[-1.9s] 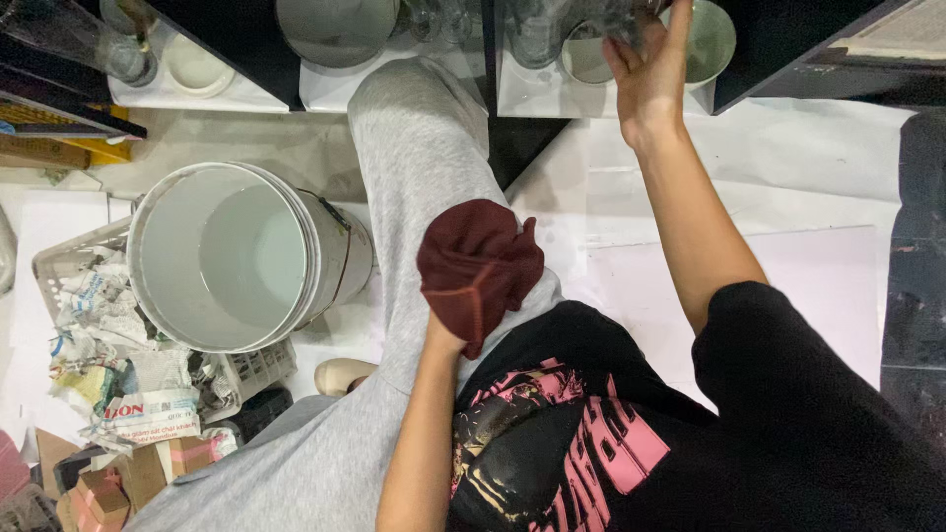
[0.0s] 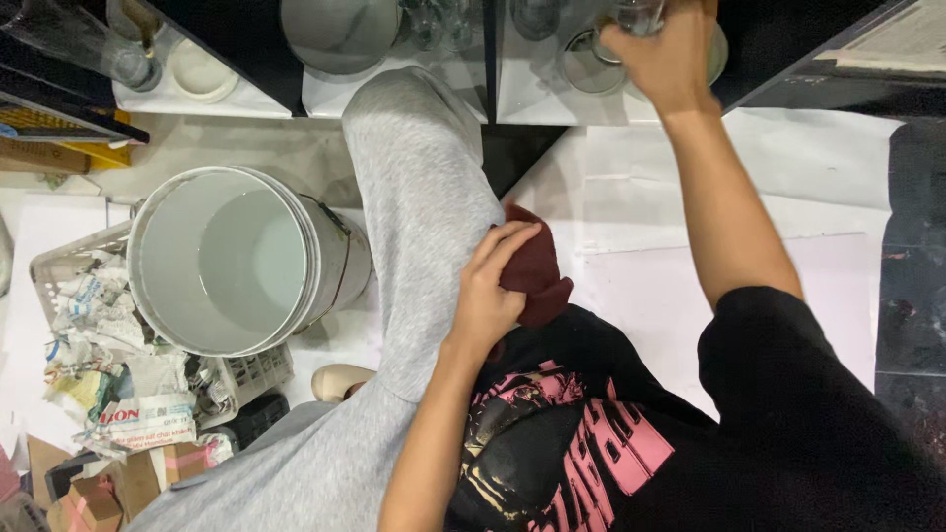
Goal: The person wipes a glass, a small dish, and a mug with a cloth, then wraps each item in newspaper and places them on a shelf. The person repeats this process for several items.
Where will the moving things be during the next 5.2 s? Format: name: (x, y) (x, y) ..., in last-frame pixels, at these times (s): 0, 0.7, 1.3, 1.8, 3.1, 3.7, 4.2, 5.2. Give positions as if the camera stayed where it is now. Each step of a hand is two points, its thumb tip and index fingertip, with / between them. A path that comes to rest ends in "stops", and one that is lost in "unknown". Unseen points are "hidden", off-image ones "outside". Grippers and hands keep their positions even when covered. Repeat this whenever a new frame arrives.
maroon cloth: (535, 270) (537, 265) (536, 266) (502, 258) (306, 326) (275, 337) (289, 342) (299, 359)
clear drinking glass: hidden outside (592, 10) (645, 31) (299, 306) (280, 319) (294, 338) (302, 355)
left hand: (510, 281)/(535, 228) (517, 278)/(535, 227) (521, 276)/(537, 226) (517, 267)/(473, 227) (324, 338)/(272, 340) (299, 351)/(271, 322) (305, 335)/(261, 324) (310, 341)/(292, 325)

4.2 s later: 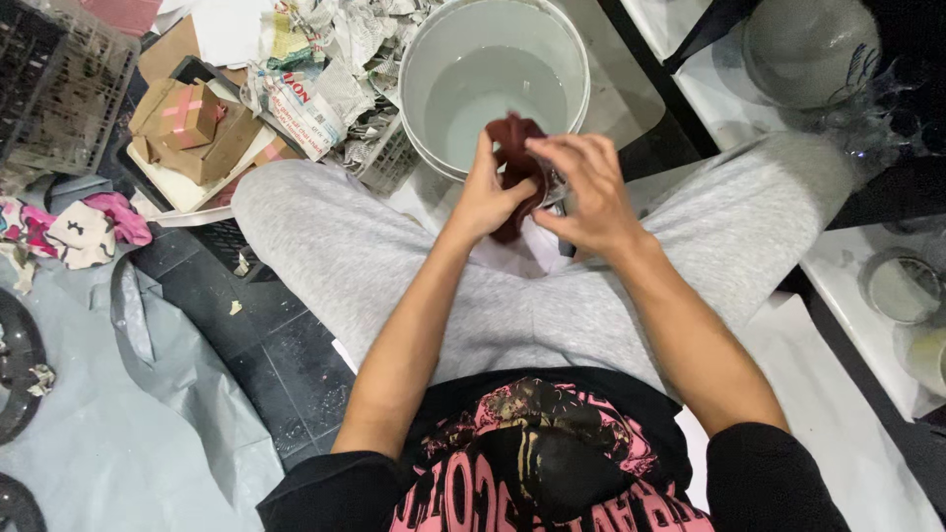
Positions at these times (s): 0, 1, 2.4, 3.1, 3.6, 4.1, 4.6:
maroon cloth: (516, 170) (494, 186) (521, 207) (529, 202) (532, 214) (516, 183) (513, 191)
clear drinking glass: (544, 177) (521, 191) (504, 154) (530, 164) (523, 174) (491, 140) (526, 159)
left hand: (533, 182)/(522, 135) (522, 187)/(525, 162) (505, 163)/(503, 132) (528, 181)/(530, 152) (533, 181)/(548, 166) (500, 160)/(522, 141) (524, 175)/(519, 138)
right hand: (535, 211)/(533, 146) (522, 226)/(514, 163) (560, 193)/(554, 148) (573, 146)/(562, 117) (563, 170)/(559, 141) (540, 197)/(551, 161) (505, 208)/(559, 106)

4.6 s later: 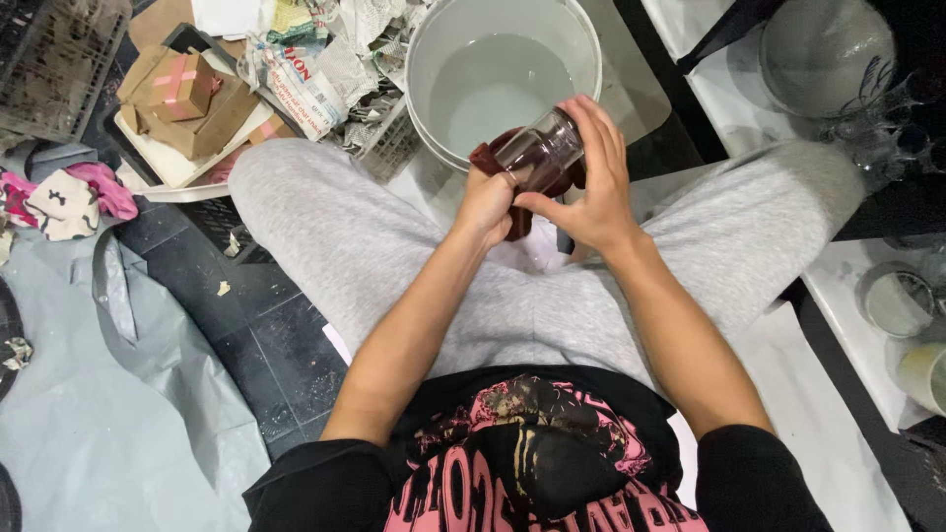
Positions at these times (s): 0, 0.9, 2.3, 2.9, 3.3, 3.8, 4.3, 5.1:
maroon cloth: (520, 185) (537, 204) (520, 182) (535, 199) (539, 188) (542, 201) (522, 202) (528, 203)
clear drinking glass: (538, 152) (540, 153) (552, 184) (562, 198) (547, 200) (551, 207) (536, 191) (565, 198)
left hand: (533, 169)/(530, 131) (540, 159)/(538, 124) (547, 189)/(558, 144) (539, 204)/(567, 156) (551, 186)/(553, 156) (551, 203)/(562, 167) (539, 185)/(549, 161) (560, 205)/(562, 175)
right hand: (515, 201)/(578, 100) (528, 217)/(568, 107) (585, 160)/(580, 172) (582, 149)/(570, 177) (571, 155)/(561, 179) (574, 152)/(561, 186) (561, 176)/(568, 187) (585, 234)/(595, 169)

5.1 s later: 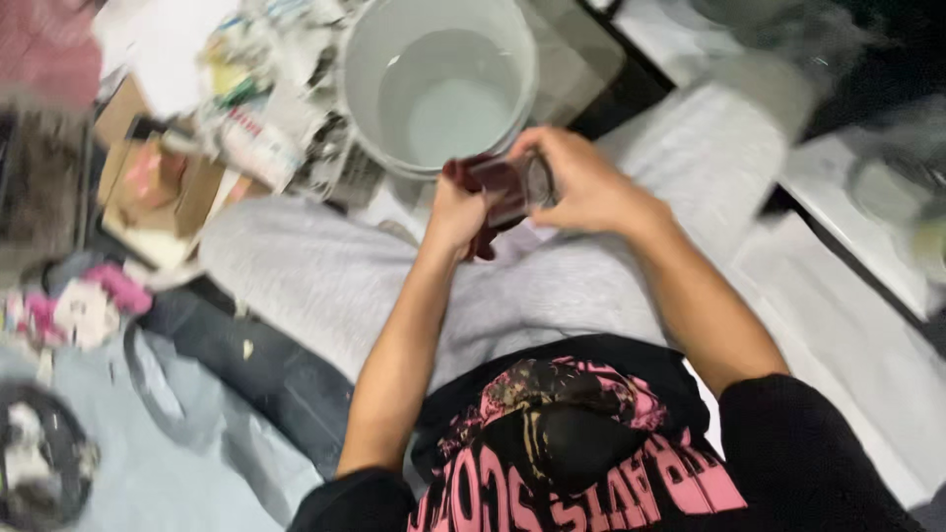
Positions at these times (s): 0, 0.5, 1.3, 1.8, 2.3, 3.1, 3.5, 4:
maroon cloth: (476, 204) (547, 224) (564, 214) (552, 219) (547, 218) (556, 224) (705, 305) (691, 308)
clear drinking glass: (514, 186) (613, 251) (819, 127) (807, 129) stops
left hand: (506, 196)/(501, 167) (563, 231)/(576, 212) (561, 216)/(572, 191) (554, 214)/(565, 191) (552, 210)/(560, 189) (561, 219)/(569, 189) (689, 321)/(729, 286) (688, 326)/(713, 292)
right hand: (527, 220)/(514, 156) (636, 281)/(682, 209) (787, 148)/(875, 131) (816, 165)/(891, 144) (917, 161)/outside (890, 184)/(905, 170) (893, 189)/(908, 177) outside

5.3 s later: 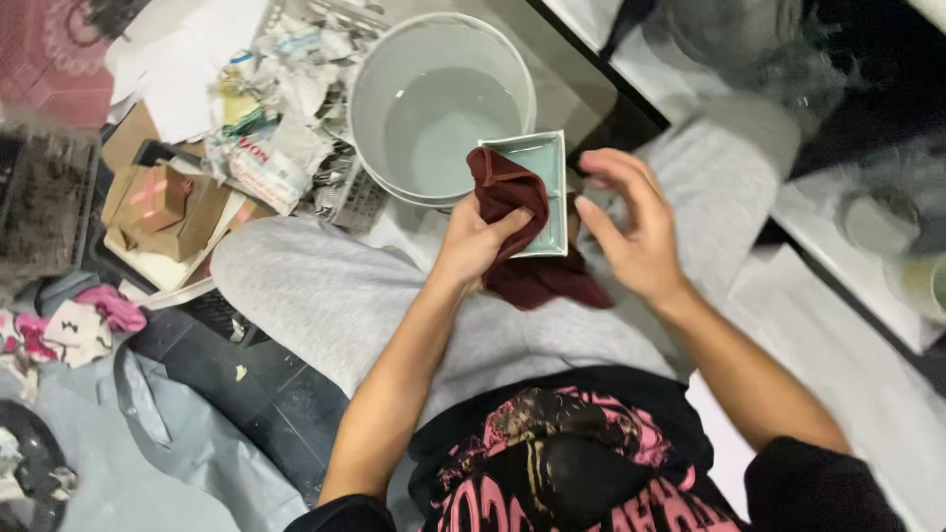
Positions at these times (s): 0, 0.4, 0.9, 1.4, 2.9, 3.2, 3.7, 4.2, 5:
maroon cloth: (517, 214) (463, 174) (431, 177) (449, 174) (446, 179) (449, 182) (462, 217) (482, 254) (448, 178)
pale green rectangular divided dish: (529, 195) (464, 158) (429, 149) (447, 135) (479, 163) (485, 166) (499, 194) (510, 215) (467, 155)
left hand: (530, 211)/(529, 187) (484, 185)/(473, 162) (446, 172)/(439, 154) (436, 161)/(436, 136) (447, 159)/(433, 140) (450, 158)/(432, 133) (472, 191)/(470, 159) (508, 252)/(505, 179) (451, 145)/(410, 108)
right hand: (576, 207)/(578, 169) (510, 133)/(456, 155) (483, 159)/(474, 145) (481, 159)/(489, 141) (508, 159)/(508, 148) (510, 158)/(512, 153) (524, 165)/(513, 168) (508, 180)/(501, 166) (483, 161)/(484, 160)

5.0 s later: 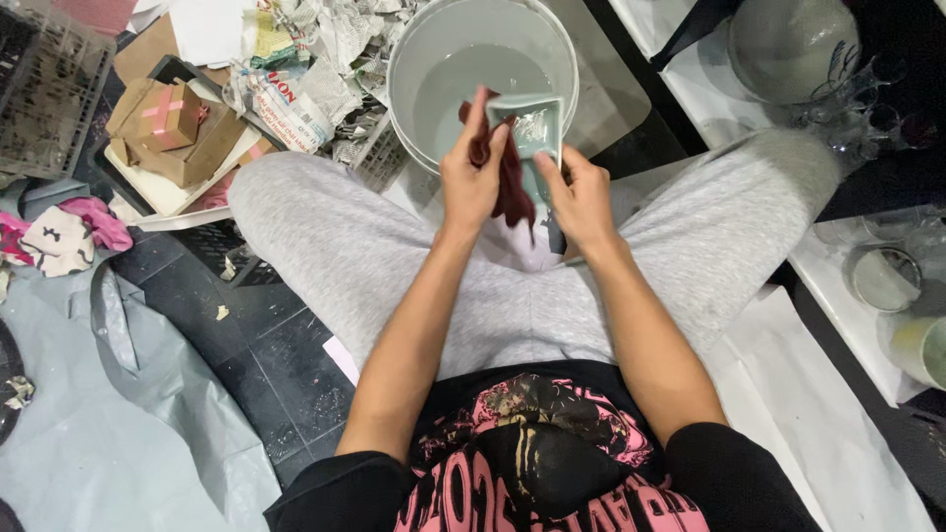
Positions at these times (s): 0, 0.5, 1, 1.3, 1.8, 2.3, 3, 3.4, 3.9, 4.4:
maroon cloth: (500, 166) (497, 229) (504, 135) (554, 146) (676, 225) (730, 287) (709, 300) (691, 299) (703, 321) (621, 299)
pale green rectangular divided dish: (525, 148) (535, 262) (533, 178) (561, 135) (677, 178) outside outside outside outside outside
left hand: (511, 133)/(481, 86) (524, 227)/(547, 175) (512, 143)/(510, 119) (582, 184)/(553, 119) (666, 222)/(671, 161) (692, 320)/(717, 282) (684, 328)/(699, 320) (670, 343)/(685, 331) (615, 409)/(674, 339) (599, 255)/(619, 251)
right hand: (540, 157)/(539, 156) (528, 240)/(524, 245) (535, 181)/(534, 177) (547, 198)/(582, 149) (660, 221)/(693, 188) outside outside outside outside outside

